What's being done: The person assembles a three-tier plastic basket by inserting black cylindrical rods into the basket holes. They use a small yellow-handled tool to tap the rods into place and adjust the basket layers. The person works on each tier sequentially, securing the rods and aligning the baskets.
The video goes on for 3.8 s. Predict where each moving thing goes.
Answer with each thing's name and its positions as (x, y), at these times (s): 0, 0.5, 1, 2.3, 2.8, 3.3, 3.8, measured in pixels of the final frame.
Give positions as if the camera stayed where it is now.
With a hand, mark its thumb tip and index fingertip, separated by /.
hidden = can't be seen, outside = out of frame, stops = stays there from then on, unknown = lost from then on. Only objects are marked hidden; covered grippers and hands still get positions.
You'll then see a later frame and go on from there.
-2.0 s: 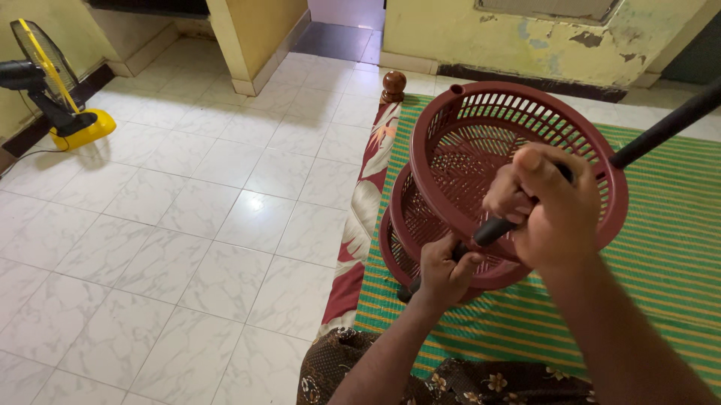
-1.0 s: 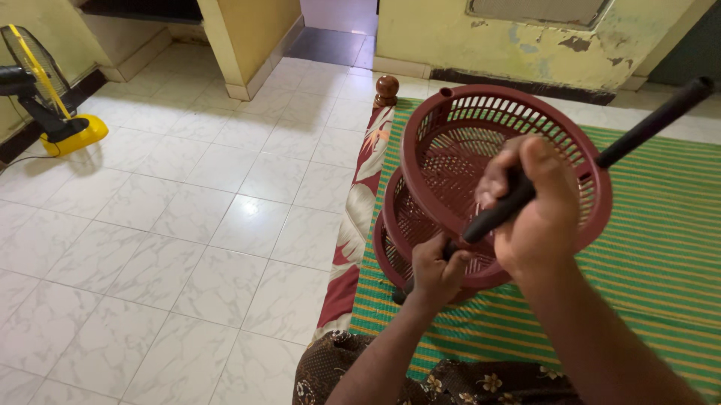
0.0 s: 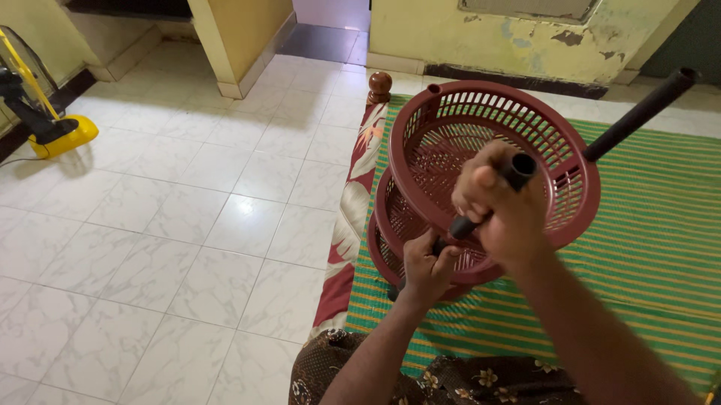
right hand: (494, 168)/(488, 173) (492, 187)/(490, 196) (483, 203)/(477, 221) (473, 172)/(482, 182) (504, 193)/(498, 201) (500, 203)/(497, 210) (486, 173)/(491, 194)

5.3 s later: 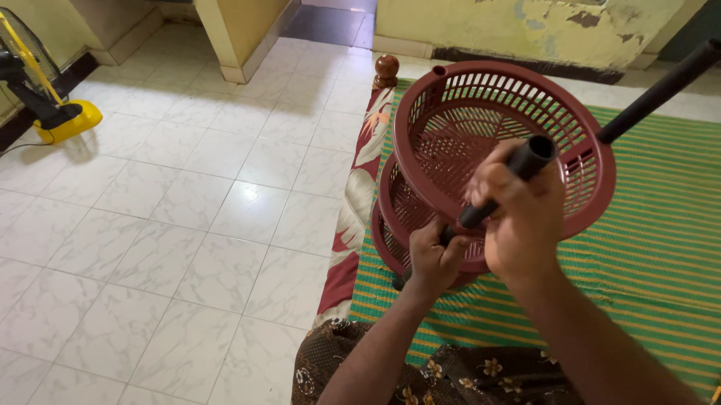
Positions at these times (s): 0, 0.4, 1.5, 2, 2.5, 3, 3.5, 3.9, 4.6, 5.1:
black cylindrical rod: (505, 185) (507, 180) (490, 179) (484, 182) (506, 195) (492, 185) (482, 181) (503, 196) (494, 187) (494, 189)
maroon three-tier plastic basket rack: (486, 172) (487, 172) (477, 173) (474, 171) (480, 174) (477, 173) (467, 179) (482, 176) stops
right hand: (491, 175)/(502, 175) (510, 172)/(502, 190) (478, 165)/(479, 181) (472, 162)/(476, 183) (468, 174)/(487, 197) (474, 184)/(485, 176) (461, 182)/(469, 167) (503, 196)/(498, 201) (507, 188)/(491, 189) (501, 197)/(494, 203)

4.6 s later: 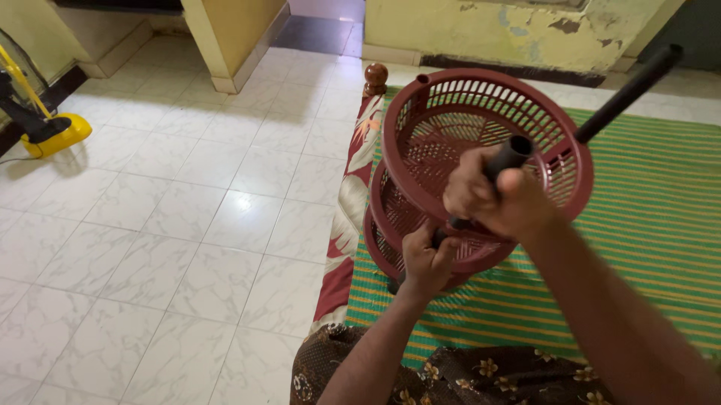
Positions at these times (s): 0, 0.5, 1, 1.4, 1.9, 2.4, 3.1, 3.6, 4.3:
black cylindrical rod: (489, 185) (490, 186) (478, 189) (485, 179) (491, 182) (482, 181) (487, 171) (511, 180) (528, 189)
maroon three-tier plastic basket rack: (472, 177) (474, 176) (465, 176) (458, 165) (465, 171) (461, 174) (453, 164) (481, 175) (493, 180)
left hand: (461, 234)/(452, 229) (461, 235)/(452, 227) (455, 232)/(448, 231) (450, 230)/(442, 231) (457, 235)/(450, 232) (459, 235)/(450, 234) (446, 228)/(443, 225) (553, 182)/(556, 109) (587, 171)/(611, 155)
right hand: (502, 184)/(487, 187) (497, 194)/(490, 200) (455, 174)/(467, 186) (468, 168)/(471, 179) (464, 186)/(478, 177) (461, 178)/(469, 177) (450, 230)/(468, 201) (444, 240)/(474, 224) (449, 252)/(475, 230)

